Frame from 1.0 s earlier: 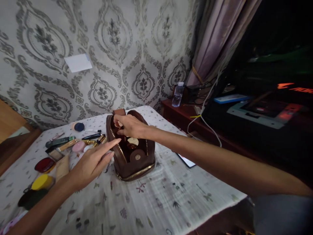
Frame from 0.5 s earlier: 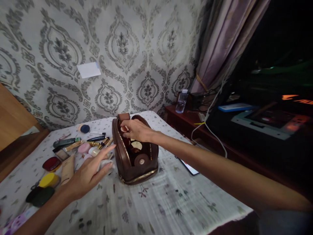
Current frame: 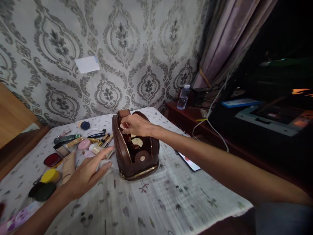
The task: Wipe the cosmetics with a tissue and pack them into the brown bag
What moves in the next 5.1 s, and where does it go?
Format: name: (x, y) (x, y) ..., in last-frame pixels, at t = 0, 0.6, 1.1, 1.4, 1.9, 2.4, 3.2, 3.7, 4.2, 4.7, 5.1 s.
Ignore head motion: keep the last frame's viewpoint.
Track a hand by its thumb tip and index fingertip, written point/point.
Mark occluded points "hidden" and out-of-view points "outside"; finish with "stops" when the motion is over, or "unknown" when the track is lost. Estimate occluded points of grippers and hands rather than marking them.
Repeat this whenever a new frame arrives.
red bottle with gold cap: (126, 133) (137, 121) (141, 124) (141, 127) (141, 128) (140, 128) (129, 124) (126, 133) (126, 134) (126, 133) (126, 129)
white tissue: (104, 164) (111, 159) (111, 159) (111, 159) (112, 161) (111, 163) (111, 163) (111, 163) (110, 162) (111, 163) (102, 170)
left hand: (108, 162)/(113, 148) (114, 157)/(121, 142) (113, 158)/(120, 143) (114, 158)/(121, 143) (115, 159)/(122, 143) (114, 161)/(122, 143) (115, 161)/(121, 143) (115, 161)/(120, 142) (114, 162)/(120, 143) (115, 162)/(121, 143) (103, 172)/(109, 165)
right hand: (125, 132)/(126, 131) (136, 110)/(139, 111) (138, 118)/(141, 117) (139, 122)/(141, 120) (139, 123)/(141, 121) (137, 122)/(141, 122) (129, 108)/(134, 110) (123, 127)/(126, 127) (124, 129)/(126, 126) (128, 128)/(125, 128) (125, 123)/(123, 125)

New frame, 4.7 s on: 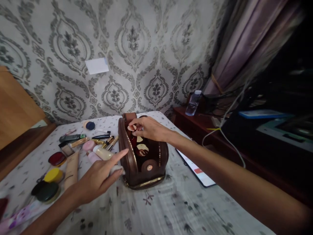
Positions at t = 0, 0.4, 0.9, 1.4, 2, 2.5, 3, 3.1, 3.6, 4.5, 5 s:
white tissue: (115, 170) (105, 175) (64, 133) (79, 141) (73, 144) (100, 172) (100, 173) (99, 175) (92, 163) (87, 160) (82, 159)
pale pink tube: (94, 157) (94, 157) (94, 157) (90, 164) (94, 168) (81, 162) (87, 165) (87, 166) (95, 176) (94, 172) (91, 169)
left hand: (120, 169)/(127, 149) (107, 178)/(113, 170) (63, 133)/(67, 133) (82, 144)/(82, 139) (75, 144)/(78, 145) (100, 174)/(104, 167) (101, 176)/(103, 170) (99, 178)/(103, 169) (93, 166)/(95, 157) (92, 158)/(93, 158) (85, 155)/(91, 151)
right hand: (135, 133)/(132, 132) (133, 128)/(130, 129) (82, 196)/(86, 204) (99, 176)/(93, 170) (101, 178)/(100, 163) (102, 180)/(99, 173) (100, 183)/(98, 176) (98, 184)/(97, 174) (93, 188)/(98, 175) (94, 188)/(95, 176) (96, 189)/(95, 180)

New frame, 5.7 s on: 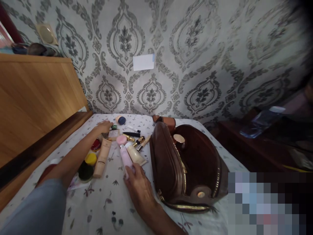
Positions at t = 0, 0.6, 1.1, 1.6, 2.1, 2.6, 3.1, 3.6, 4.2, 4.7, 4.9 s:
dark green bottle: (112, 127) (131, 166) (119, 180) (129, 186) (121, 181) (121, 183) (122, 183) (126, 183) (123, 185) (130, 188) (149, 199)
white tissue: hidden hidden (122, 206) (131, 189) (115, 168) (111, 169) (113, 170) (126, 183) (117, 175) (125, 171) hidden
left hand: (109, 131)/(112, 127) (118, 172)/(133, 161) (118, 202)/(133, 187) (134, 190)/(131, 182) (118, 164)/(118, 166) (115, 165)/(117, 166) (118, 168)/(119, 167) (130, 181)/(130, 178) (122, 172)/(123, 172) (131, 170)/(133, 166) (162, 168)/(176, 161)
right hand: (128, 177)/(124, 169) (129, 175)/(130, 163) (130, 192)/(131, 179) (131, 192)/(131, 186) (130, 190)/(131, 185) (134, 194)/(131, 187) (131, 193)/(130, 186) (125, 189)/(132, 186) (128, 202)/(127, 186) (183, 145)/(180, 134) (175, 148)/(175, 142)

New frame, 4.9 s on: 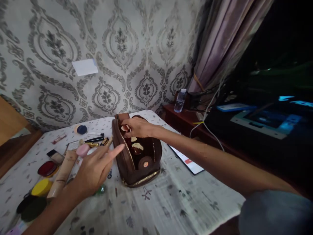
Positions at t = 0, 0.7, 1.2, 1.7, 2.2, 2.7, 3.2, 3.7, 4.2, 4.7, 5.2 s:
red bottle with gold cap: (127, 136) (123, 127) (124, 131) (125, 130) (123, 126) (123, 126) (123, 126) (123, 126) (123, 126) hidden hidden
dark green bottle: (99, 189) (99, 189) (99, 189) (99, 189) (94, 186) (90, 195) (85, 195) (81, 195) (69, 203) (81, 200) (84, 207)
white tissue: hidden hidden hidden hidden (88, 171) (85, 186) (96, 195) (74, 186) (98, 198) (94, 198) (89, 198)
left hand: (110, 157)/(121, 147) (116, 155)/(128, 148) (117, 156)/(130, 145) (119, 154)/(133, 144) (95, 171)/(95, 163) (88, 183)/(91, 182) (98, 190)/(98, 190) (75, 178)/(77, 184) (98, 195)/(95, 193) (75, 184)/(76, 187) (93, 196)/(89, 192)
right hand: (125, 137)/(125, 132) (119, 124)/(121, 122) (123, 129)/(123, 125) (124, 127)/(124, 125) (121, 140)/(116, 133) (97, 205)/(98, 192) (99, 202)/(99, 196) (101, 200)/(96, 196) (100, 203)/(97, 202) (97, 202)/(96, 193) (91, 208)/(96, 200)

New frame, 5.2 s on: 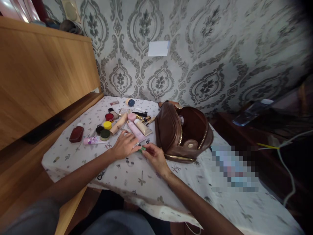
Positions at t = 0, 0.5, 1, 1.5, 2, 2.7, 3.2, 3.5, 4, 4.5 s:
dark green bottle: (137, 147) (131, 146) (130, 147) (129, 147) (131, 146) (130, 147) (126, 145) (129, 146) (132, 148) (126, 147)
white tissue: (136, 146) (122, 140) (121, 141) (121, 134) (131, 137) (126, 141) (115, 141) (120, 142) (128, 145) (114, 143)
left hand: (141, 146)/(136, 143) (126, 139)/(123, 141) (124, 136)/(122, 141) (124, 132)/(125, 134) (130, 136)/(134, 135) (128, 140)/(128, 144) (117, 139)/(118, 142) (122, 140)/(123, 143) (130, 143)/(130, 147) (116, 141)/(117, 144)

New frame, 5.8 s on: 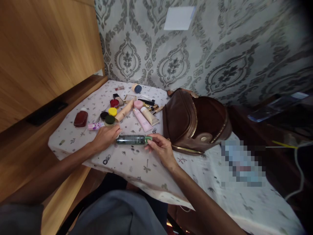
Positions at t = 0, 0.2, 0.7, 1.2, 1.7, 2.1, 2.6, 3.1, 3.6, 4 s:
dark green bottle: (132, 140) (133, 141) (135, 142) (133, 138) (135, 138) (132, 137) (139, 142) (130, 142) (137, 142) (130, 142)
white tissue: (118, 136) (127, 126) (131, 133) (121, 129) (130, 132) (118, 130) (118, 130) (118, 130) hidden hidden
left hand: (120, 129)/(118, 133) (131, 127)/(129, 126) (132, 133)/(129, 136) (126, 128)/(124, 129) (131, 131)/(128, 133) (122, 127)/(120, 129) (141, 130)/(139, 134) (123, 128)/(121, 132) (139, 133)/(137, 137) (120, 131)/(117, 137)

